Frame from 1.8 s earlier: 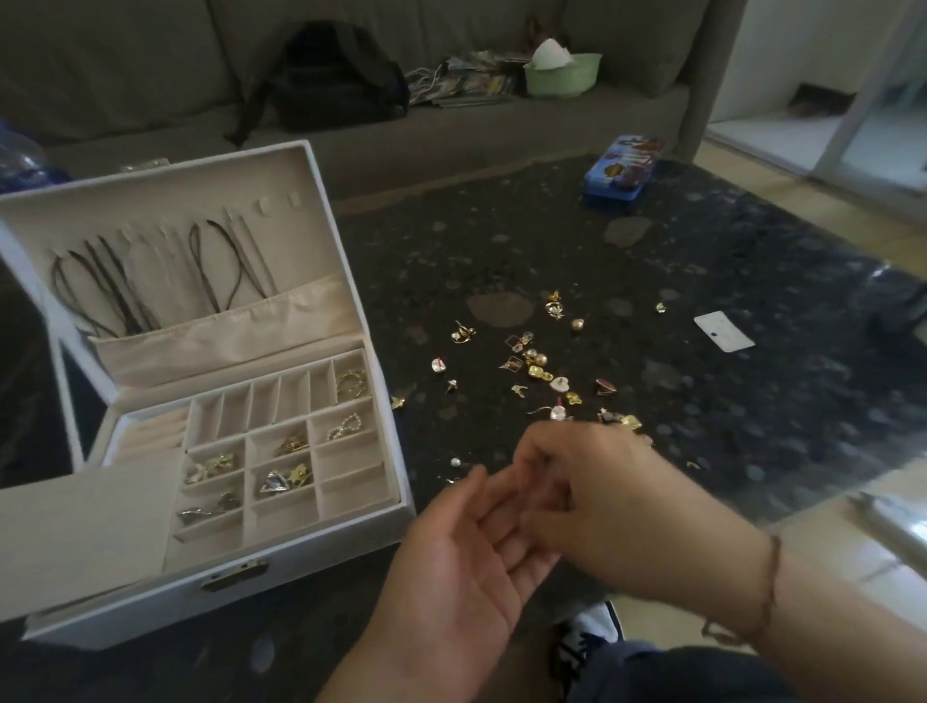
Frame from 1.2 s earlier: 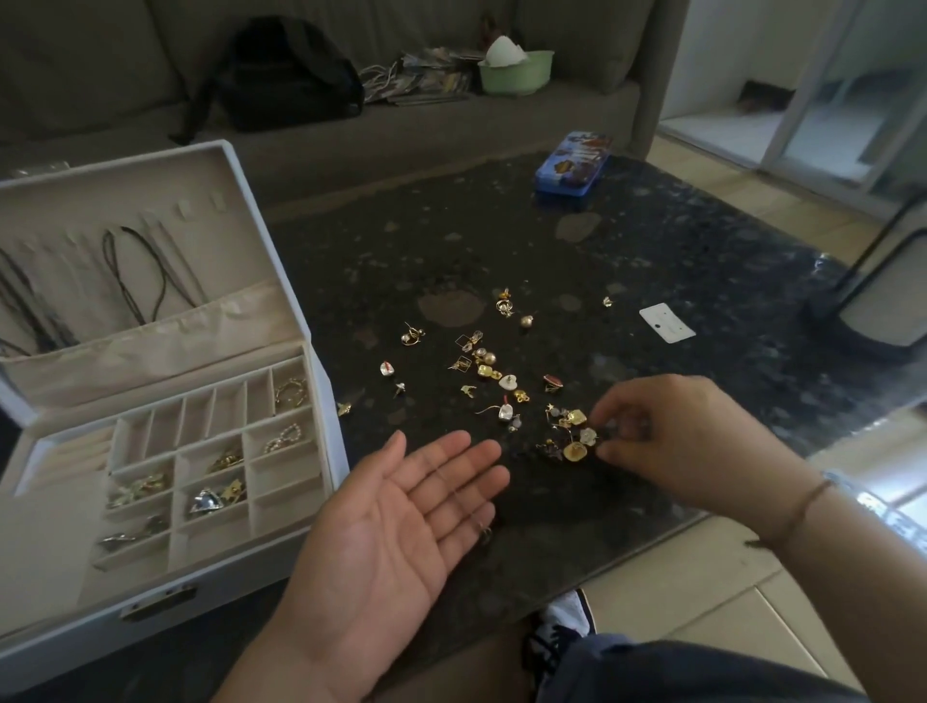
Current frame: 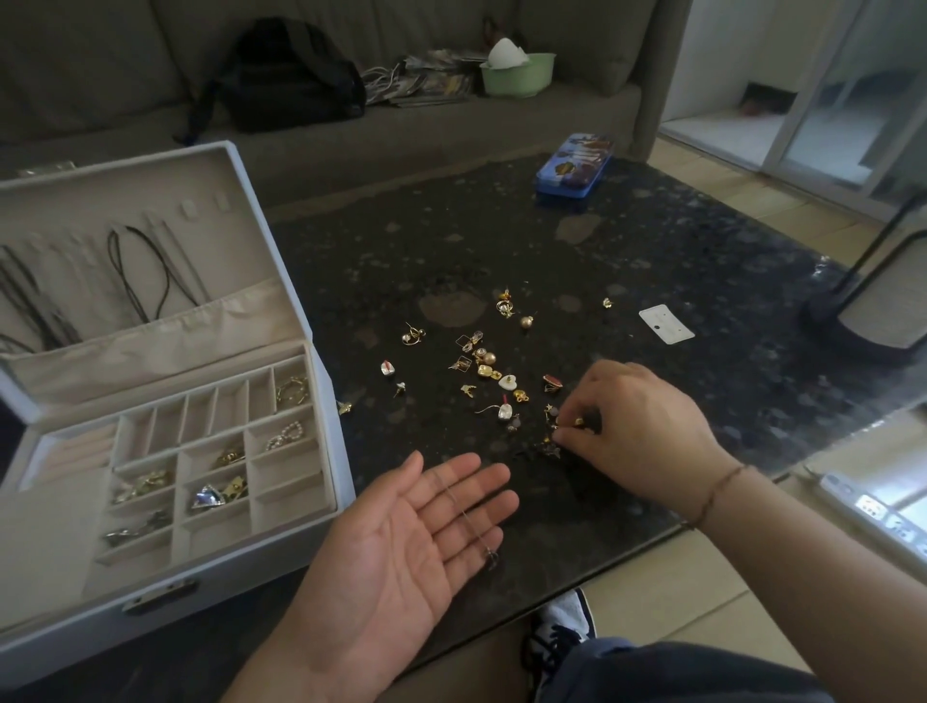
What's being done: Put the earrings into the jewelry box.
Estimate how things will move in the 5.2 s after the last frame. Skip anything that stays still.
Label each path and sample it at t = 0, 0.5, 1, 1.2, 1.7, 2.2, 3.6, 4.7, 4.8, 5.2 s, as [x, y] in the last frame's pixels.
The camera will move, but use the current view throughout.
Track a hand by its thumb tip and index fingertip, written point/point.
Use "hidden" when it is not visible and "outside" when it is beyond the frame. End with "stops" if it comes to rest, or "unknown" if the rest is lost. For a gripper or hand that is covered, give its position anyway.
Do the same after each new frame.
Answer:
pearl earring with a thin chain: [485, 548] [484, 537] [485, 518] [483, 531] [483, 465] [455, 441] [471, 514] [462, 532] [458, 531] [454, 535]
curved gold drop earring: [553, 416] [522, 413] [506, 457] [507, 465] [530, 472] hidden [487, 456] [466, 472] [463, 472] [427, 414]
curved gold drop earring with a clear gem: [500, 410] [500, 410] [500, 410] [500, 410] [500, 410] [500, 410] [500, 410] [458, 427] [460, 426] [450, 420]
left hand: [422, 455]/[484, 456] [449, 454]/[483, 441] [455, 416]/[505, 425] [464, 432]/[521, 454] [501, 500]/[528, 485] [466, 454]/[498, 455] [440, 429]/[498, 446] [427, 431]/[487, 439] [423, 432]/[481, 441] [395, 439]/[468, 438]
right hand: [549, 423]/[553, 418] [541, 416]/[542, 420] [533, 469]/[522, 463] [524, 477]/[531, 451] [527, 439]/[517, 425] [556, 440]/[549, 423] [515, 414]/[522, 407] [465, 437]/[459, 436] [460, 439]/[451, 442] [424, 387]/[411, 382]

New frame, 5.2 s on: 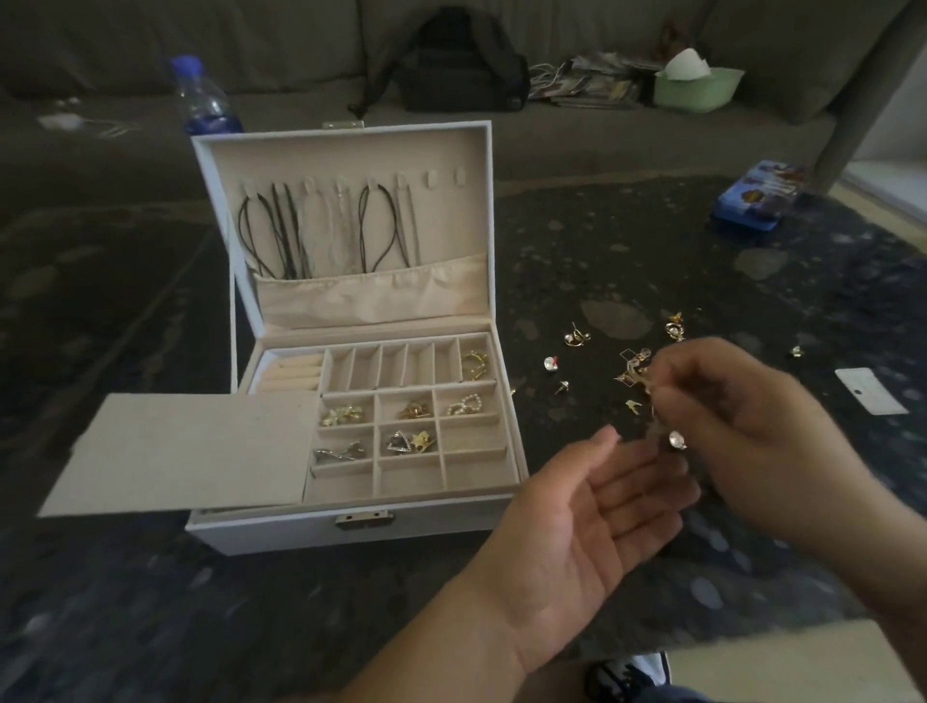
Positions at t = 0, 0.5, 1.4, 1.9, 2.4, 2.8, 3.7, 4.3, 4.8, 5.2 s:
pearl earring with a thin chain: [644, 552] [643, 555] [511, 421] [466, 393] hidden hidden [331, 481] [342, 483] [351, 485] [351, 485]
curved gold drop earring: [656, 426] hidden hidden hidden hidden hidden hidden [474, 435] stops
curved gold drop earring with a clear gem: [675, 438] hidden hidden hidden hidden hidden hidden [484, 436] stops
left hand: [621, 442]/[665, 459] [631, 521]/[669, 519] [519, 376]/[571, 378] [496, 380]/[520, 364] [489, 501]/[510, 401] [342, 431]/[370, 402] [298, 475]/[342, 457] [412, 512]/[421, 504] [719, 481]/[703, 414] [694, 473]/[682, 453]
right hand: [656, 398]/[645, 389] [459, 401]/[446, 406] [622, 349]/[491, 409] [490, 434]/[464, 453] [472, 457]/[461, 459] [356, 385]/[349, 389] [349, 471]/[354, 474] [746, 309]/[723, 284] [885, 421]/[841, 385] [830, 419]/[793, 388]

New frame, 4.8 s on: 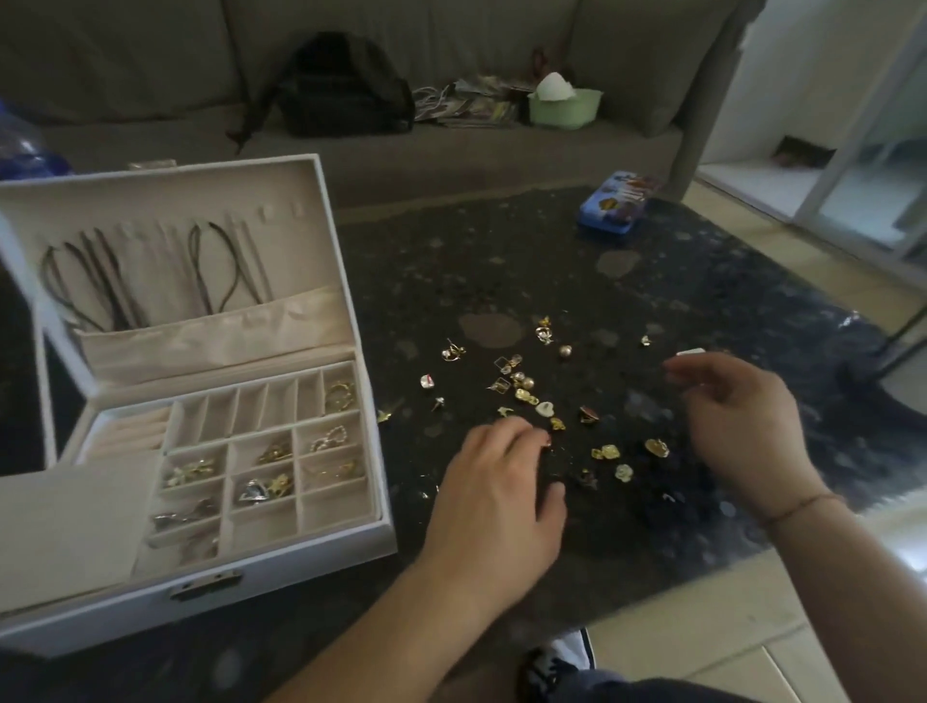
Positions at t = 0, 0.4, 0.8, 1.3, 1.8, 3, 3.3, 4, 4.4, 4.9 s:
dark metal dangling earring: [584, 478] [584, 478] [584, 478] [577, 479] hidden [248, 532] [222, 519] [264, 530] stops
left hand: [566, 472]/[551, 412] [555, 467]/[545, 449] [527, 459]/[529, 430] [569, 491]/[562, 475] [567, 498]/[561, 504] [231, 524]/[258, 516] [194, 540]/[219, 509] [236, 562]/[243, 526] [223, 546]/[232, 527] [211, 543]/[223, 530]
right hand: [699, 394]/[661, 368] [661, 398]/[629, 375] [635, 441]/[611, 433] [578, 486]/[574, 467] [605, 445]/[586, 433] [265, 473]/[255, 464] [242, 504]/[231, 512] [308, 444]/[298, 446] [517, 351]/[501, 339] [522, 353]/[514, 349]

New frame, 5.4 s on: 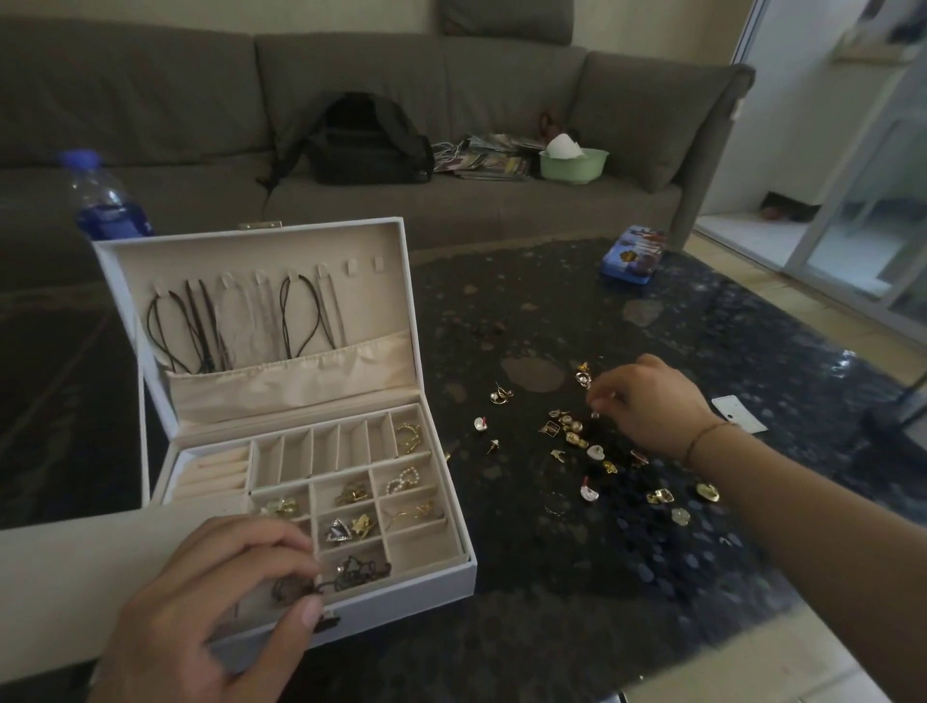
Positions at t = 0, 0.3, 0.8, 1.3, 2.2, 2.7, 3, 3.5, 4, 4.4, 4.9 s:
square rose-gold earring: [595, 410] [604, 407] [613, 481] hidden hidden hidden hidden hidden hidden hidden hidden
square rose-gold earring: [550, 428] [550, 428] [550, 428] [550, 428] [551, 428] [594, 490] [601, 530] [477, 481] [379, 443] [375, 443] hidden
left hand: [325, 585]/[330, 573] [578, 667]/[568, 608] [616, 486]/[616, 476] [618, 517]/[631, 524] [602, 560]/[615, 572] [572, 519]/[587, 524] [579, 511]/[592, 523] [522, 484]/[514, 514] [355, 455]/[375, 423] [351, 456]/[360, 437] [389, 449]/[395, 432]
right hand: [594, 394]/[583, 400] [609, 394]/[598, 397] [624, 475]/[602, 474] [642, 544]/[623, 531] [555, 416]/[548, 415] [595, 478]/[595, 477] [581, 512]/[587, 517] [499, 510]/[499, 516] [377, 419]/[385, 430] [371, 429]/[373, 431] [510, 393]/[511, 406]

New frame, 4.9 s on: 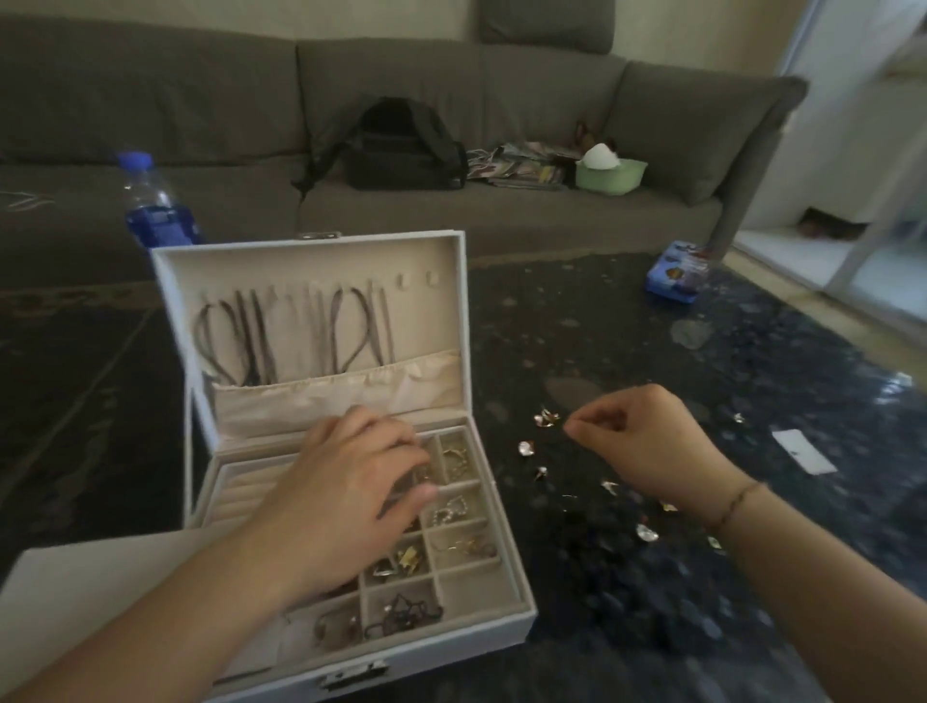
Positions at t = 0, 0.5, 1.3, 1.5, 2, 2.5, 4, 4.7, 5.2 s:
gold hoop earring with a bead: [546, 417] [546, 417] [549, 431] [545, 433] [555, 432] hidden hidden hidden [447, 641]
gold hoop earring with a bead: [633, 403] [633, 403] [633, 403] [632, 400] [658, 385] hidden hidden hidden hidden
left hand: [443, 481]/[442, 458] [496, 433]/[496, 428] [546, 417]/[563, 420] [545, 412]/[558, 416] [543, 414]/[561, 413] [574, 453]/[592, 444] [549, 459]/[537, 439] [499, 590]/[509, 570] [334, 649]/[346, 619]
right hand: [564, 421]/[566, 436] [633, 403]/[637, 399] [673, 392]/[663, 390] [635, 400]/[610, 382] [633, 395]/[638, 392] [643, 441]/[628, 438] [637, 457]/[623, 448] [648, 469]/[647, 475] [518, 567]/[520, 557]

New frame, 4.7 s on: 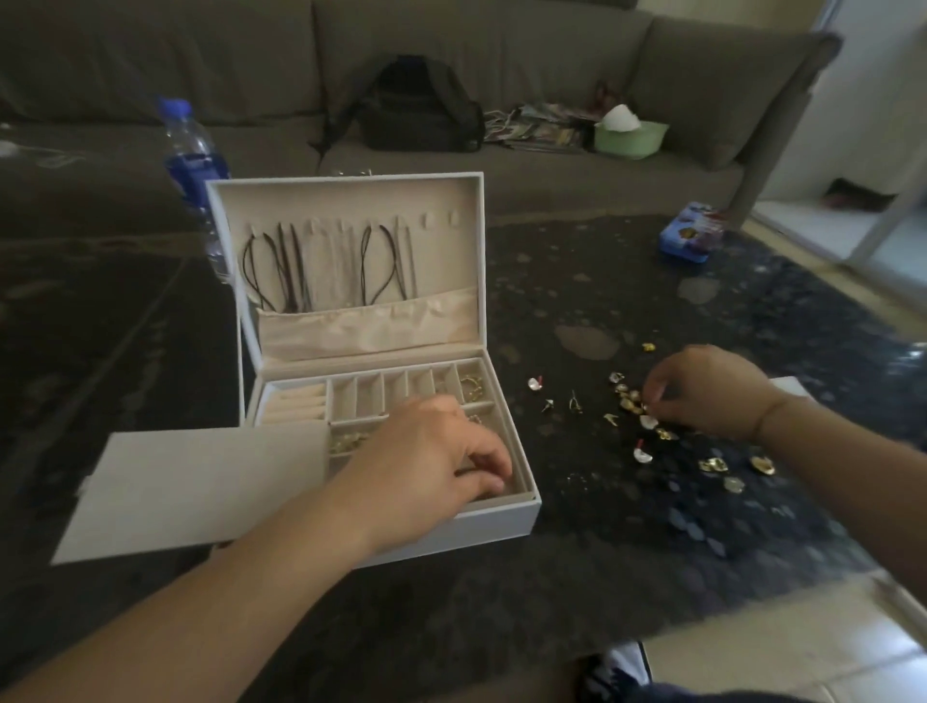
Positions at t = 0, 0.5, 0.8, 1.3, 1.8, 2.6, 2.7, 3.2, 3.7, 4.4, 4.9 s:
beige inner cover flap of the jewelry box: [200, 486] [200, 486] [200, 486] [200, 486] [200, 486] [200, 486] [200, 486] [200, 486] [329, 419] [429, 460] [452, 459]
left hand: [510, 481]/[519, 467] [374, 508]/[381, 496] [408, 560]/[401, 523] [410, 555]/[406, 512] [184, 393]/[146, 383] [457, 477]/[474, 476] [450, 479]/[464, 477] [202, 397]/[156, 365] [307, 437]/[336, 393] [516, 534]/[462, 400] [509, 533]/[513, 427]
right hand: [649, 403]/[647, 408] [527, 462]/[530, 450] [489, 473]/[483, 477] [427, 525]/[449, 522] [456, 493]/[464, 508] [508, 476]/[477, 484] [507, 472]/[481, 483] [476, 424]/[452, 416] [486, 336]/[445, 331] [503, 445]/[486, 405] [511, 451]/[496, 407]

